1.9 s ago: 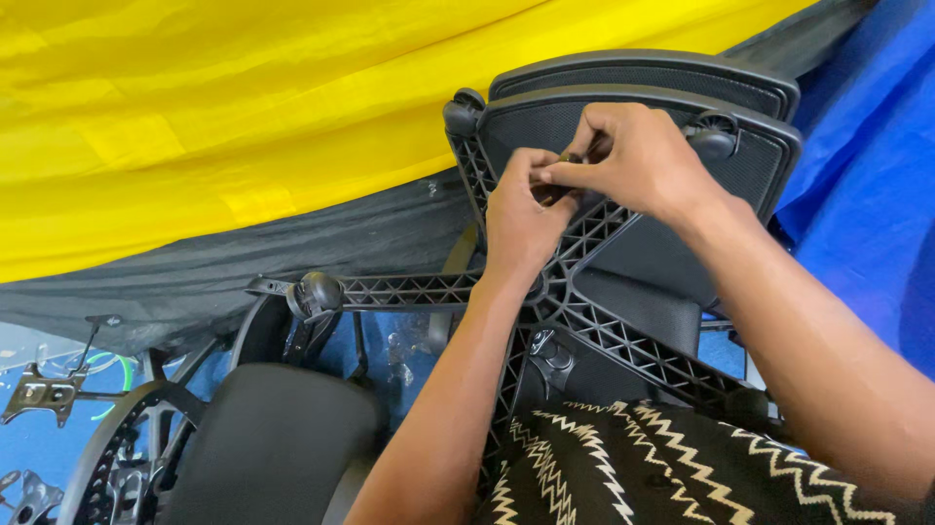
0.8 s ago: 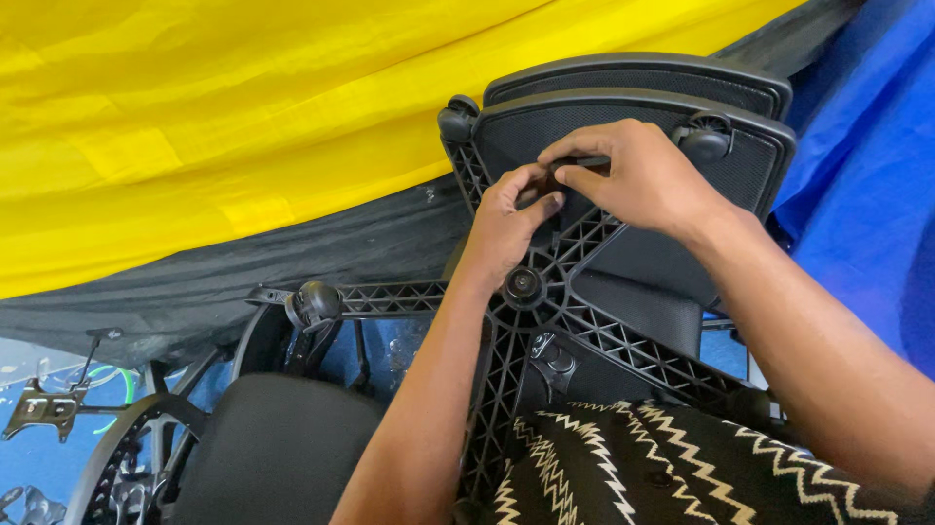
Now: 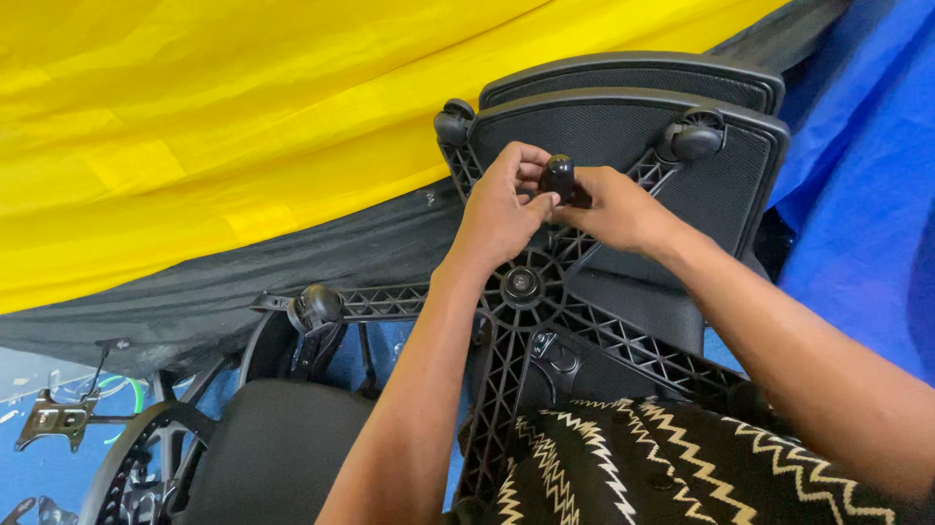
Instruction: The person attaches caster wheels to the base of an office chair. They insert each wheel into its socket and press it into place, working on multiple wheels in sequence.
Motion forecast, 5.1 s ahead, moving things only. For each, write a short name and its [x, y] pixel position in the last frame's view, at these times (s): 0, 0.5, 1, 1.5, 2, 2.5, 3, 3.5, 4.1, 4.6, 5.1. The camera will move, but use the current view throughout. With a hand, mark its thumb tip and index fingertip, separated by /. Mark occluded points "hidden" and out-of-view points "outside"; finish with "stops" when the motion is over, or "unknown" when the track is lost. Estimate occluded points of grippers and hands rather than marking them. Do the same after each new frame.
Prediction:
black and yellow screwdriver: [555, 181] [540, 191] [530, 200] [524, 195] [529, 200] [549, 184] [530, 189] [533, 192] [526, 199] [528, 193] [533, 199]
left hand: [559, 198]/[551, 164] [543, 205]/[543, 167] [535, 206]/[522, 181] [537, 205]/[517, 178] [526, 209]/[541, 176] [568, 199]/[536, 177] [552, 195]/[537, 165] [539, 194]/[534, 164] [523, 200]/[532, 168] [530, 196]/[527, 172] [527, 194]/[525, 170]
right hand: [551, 217]/[549, 199] [539, 227]/[539, 198] [514, 236]/[534, 210] [523, 219]/[537, 188] [529, 234]/[525, 202] [537, 212]/[546, 194] [534, 217]/[541, 187] [534, 224]/[533, 195] [540, 218]/[532, 189] [533, 232]/[526, 179] [530, 230]/[538, 188]

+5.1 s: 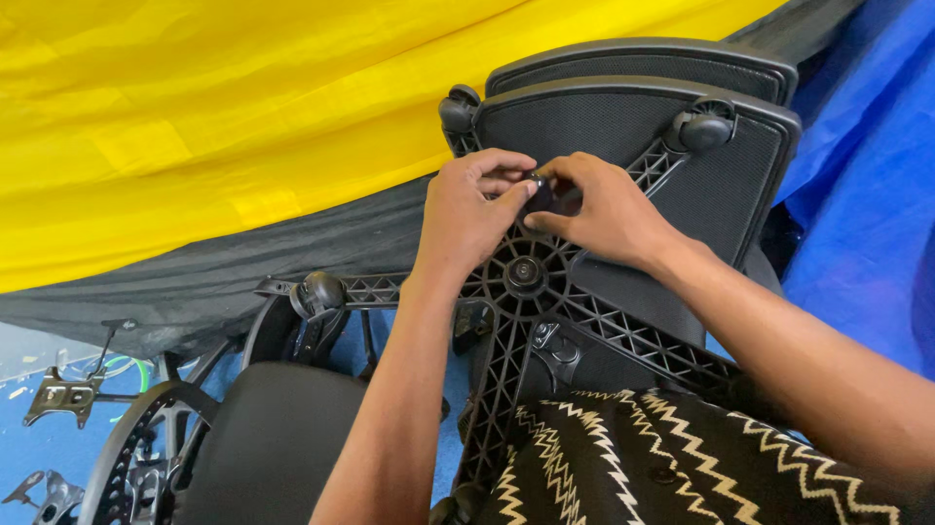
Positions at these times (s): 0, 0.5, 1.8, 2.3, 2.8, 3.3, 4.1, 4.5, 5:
black and yellow screwdriver: [536, 193] [529, 187] [525, 195] [527, 195] [528, 194] [521, 187] [531, 188] [541, 173] [544, 173]
left hand: [530, 187]/[528, 163] [533, 200]/[518, 183] [520, 196]/[527, 168] [520, 196]/[521, 171] [526, 199]/[529, 173] [524, 198]/[523, 167] [503, 197]/[510, 153] [550, 209]/[538, 168] [560, 197]/[537, 160]
right hand: [533, 223]/[542, 181] [524, 226]/[531, 187] [528, 222]/[518, 183] [527, 228]/[522, 179] [529, 234]/[531, 185] [529, 226]/[527, 175] [534, 215]/[532, 164] [539, 191]/[530, 150] [544, 177]/[550, 144]

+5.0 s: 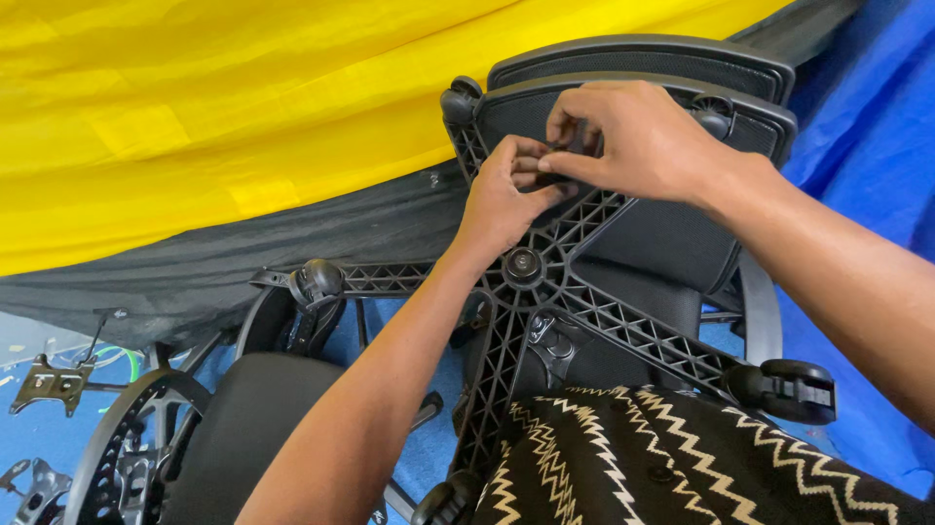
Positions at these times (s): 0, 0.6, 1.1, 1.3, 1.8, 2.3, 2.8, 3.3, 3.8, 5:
black and yellow screwdriver: [552, 166] [553, 159] [553, 157] [554, 162] [554, 161] [553, 159] [558, 157] [560, 165] [552, 167] [597, 227]
left hand: [567, 191]/[545, 153] [559, 179]/[545, 148] [564, 181]/[549, 147] [567, 200]/[552, 163] [570, 189]/[558, 157] [565, 189]/[554, 150] [565, 186]/[556, 150] [568, 197]/[555, 156] [576, 195]/[561, 169] [588, 270]/[579, 243]
right hand: [554, 169]/[560, 136] [568, 174]/[547, 144] [563, 175]/[541, 140] [556, 178]/[562, 148] [559, 175]/[559, 145] [558, 166]/[567, 137] [559, 173]/[553, 134] [558, 181]/[555, 145] [549, 171]/[569, 143] [635, 188]/[626, 178]

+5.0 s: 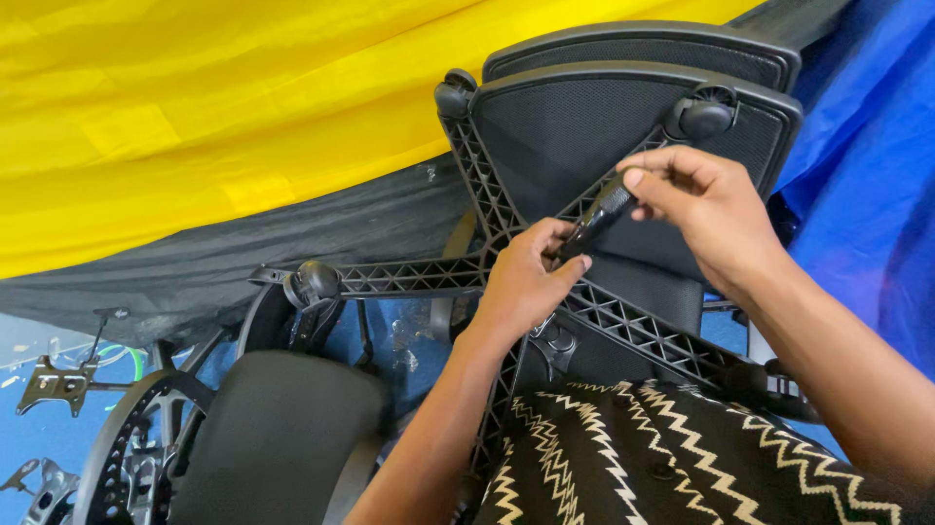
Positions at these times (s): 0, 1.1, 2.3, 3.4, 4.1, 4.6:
black and yellow screwdriver: [593, 222] [559, 243] [567, 258] [550, 268] [555, 258] [536, 258]
left hand: [585, 265]/[575, 237] [522, 304]/[528, 287] [581, 284]/[568, 248] [579, 297]/[565, 257] [576, 283]/[560, 241] [568, 283]/[558, 256]
right hand: [632, 181]/[622, 171] [583, 239]/[573, 194] [559, 278]/[577, 236] [549, 288]/[566, 244] [541, 277]/[559, 235] [543, 279]/[545, 233]

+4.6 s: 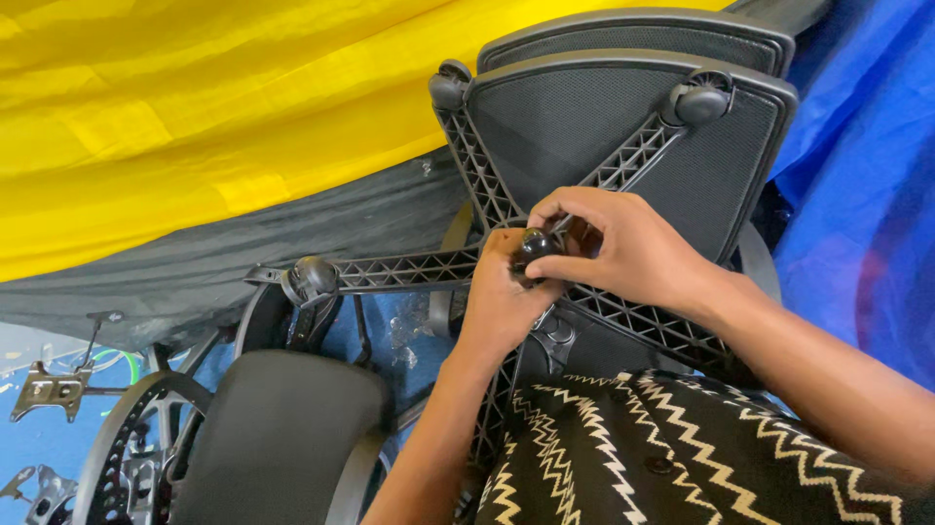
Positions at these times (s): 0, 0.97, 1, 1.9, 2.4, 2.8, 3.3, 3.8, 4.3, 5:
black and yellow screwdriver: [532, 252] [506, 236] [506, 235] [511, 154] [489, 146] [494, 152] [485, 147] [485, 136] [484, 125] [486, 123]
left hand: [564, 277]/[554, 250] [466, 253]/[445, 209] [450, 248]/[427, 208] [498, 155]/[484, 142] [481, 125]/[506, 135] [488, 124]/[498, 134] [486, 124]/[502, 123] [482, 103]/[503, 107] [476, 104]/[493, 116] [475, 113]/[497, 115]
right hand: [538, 274]/[540, 227] [538, 239]/[528, 204] [541, 238]/[530, 203] [532, 166]/[521, 168] [493, 128]/[485, 161] [506, 173]/[515, 143] [478, 165]/[508, 149] [491, 107]/[491, 161] [473, 131]/[514, 127] [487, 125]/[513, 139]

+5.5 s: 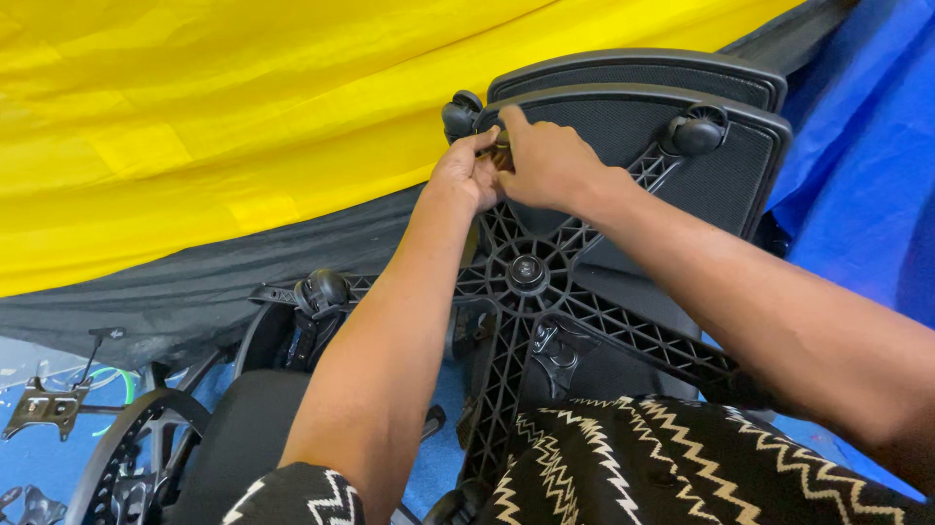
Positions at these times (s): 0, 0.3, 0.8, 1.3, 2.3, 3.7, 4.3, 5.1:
left hand: [493, 132]/[501, 139] [492, 140]/[511, 138] [500, 130]/[510, 136] [501, 140]/[508, 138] [506, 138]/[517, 151] [495, 134]/[511, 143] stops
right hand: [501, 171]/[516, 131] [500, 146]/[526, 157] [516, 178]/[530, 155] [505, 149]/[518, 190] [526, 147]/[542, 178] [515, 140]/[549, 166] [509, 150]/[540, 137] [498, 143]/[526, 183]

